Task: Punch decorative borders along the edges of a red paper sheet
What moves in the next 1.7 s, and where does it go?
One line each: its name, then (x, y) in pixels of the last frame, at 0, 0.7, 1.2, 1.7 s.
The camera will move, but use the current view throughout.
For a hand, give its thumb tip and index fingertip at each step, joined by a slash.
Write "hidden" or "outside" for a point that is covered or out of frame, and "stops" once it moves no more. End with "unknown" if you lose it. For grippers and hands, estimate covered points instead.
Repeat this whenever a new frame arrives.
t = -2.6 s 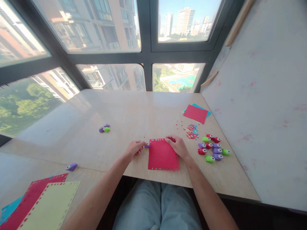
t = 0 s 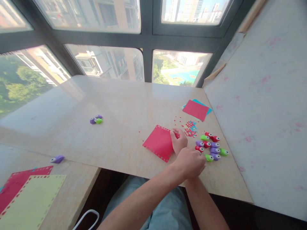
red paper sheet with punched border: (159, 143) (160, 147) (161, 148) (160, 150)
green craft punch: (99, 121) (99, 121) (99, 122) (114, 126)
left hand: (203, 165)/(198, 165) (103, 128)/(103, 127) (98, 127)/(95, 121) (111, 131)/(112, 126)

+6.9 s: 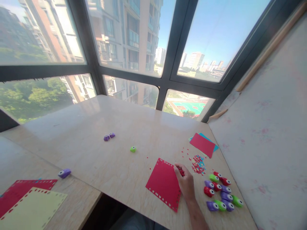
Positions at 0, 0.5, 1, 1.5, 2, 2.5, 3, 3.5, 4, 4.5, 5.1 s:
red paper sheet with punched border: (165, 184) (164, 183) (164, 185) (165, 185) (165, 182) (167, 181) (170, 185) (170, 186) (172, 188) stops
green craft punch: (133, 149) (133, 149) (133, 149) (132, 150) (145, 160) (151, 164) (153, 169) (154, 169) (155, 172) (155, 172) (157, 175)

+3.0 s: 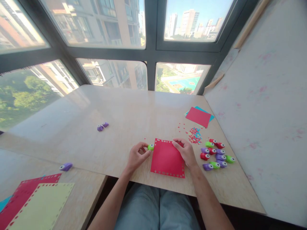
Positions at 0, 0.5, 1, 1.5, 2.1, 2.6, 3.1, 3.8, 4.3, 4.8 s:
green craft punch: (151, 148) (151, 148) (153, 150) (153, 150) (155, 152) stops
left hand: (150, 151)/(148, 148) (150, 151)/(149, 148) (152, 154)/(151, 150) (152, 153)/(151, 149) (154, 156)/(154, 151) (154, 154)/(153, 149) (150, 151)/(141, 158) (157, 151)/(148, 156) (158, 150)/(150, 158) (158, 151)/(151, 159)

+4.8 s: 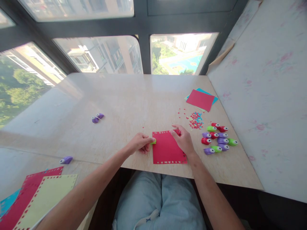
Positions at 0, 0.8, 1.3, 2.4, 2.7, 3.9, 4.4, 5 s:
red paper sheet with punched border: (169, 148) (169, 149) (168, 148) (169, 146) (165, 160) (162, 152) stops
green craft punch: (153, 142) (153, 142) (149, 141) (131, 134) (126, 135) (140, 138) (200, 143) (204, 133)
left hand: (157, 140)/(150, 148) (156, 140)/(150, 147) (151, 139)/(147, 142) (134, 136)/(132, 138) (125, 134)/(126, 139) (143, 141)/(142, 141) (203, 148)/(202, 146) (202, 132)/(203, 127)
right hand: (172, 130)/(172, 126) (172, 131)/(173, 126) (172, 130)/(173, 125) (174, 129)/(175, 125) (164, 138)/(163, 132) (174, 136)/(174, 131) unknown

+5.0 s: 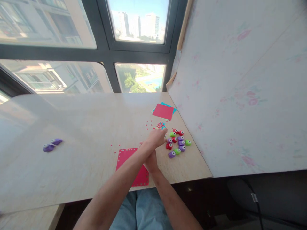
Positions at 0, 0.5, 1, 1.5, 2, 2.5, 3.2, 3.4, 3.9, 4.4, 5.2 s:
red paper sheet with punched border: (130, 166) (130, 167) (134, 173) (131, 178) (131, 177) (131, 180) (133, 182) (130, 180) (122, 159) (125, 149) (127, 148)
purple craft punch: (48, 148) (48, 148) (48, 148) (48, 148) (48, 148) (48, 148) (48, 148) (48, 148) (45, 153) (103, 145) (108, 144)
left hand: (165, 140)/(166, 135) (110, 151)/(109, 148) (123, 149)/(123, 139) (148, 136)/(147, 126) (146, 125)/(145, 117) (124, 125)/(126, 123) (55, 150)/(47, 141) (48, 151)/(38, 147) (49, 155)/(45, 151) (101, 149)/(101, 142) (108, 146)/(109, 141)
right hand: (141, 149)/(138, 146) (140, 148)/(139, 145) (144, 151)/(146, 148) (141, 155)/(141, 151) (140, 155)/(139, 151) (139, 157)/(138, 153) (137, 159)/(139, 155) (133, 156)/(136, 152) (124, 141)/(126, 138) (127, 133)/(129, 130) (131, 131)/(132, 129)

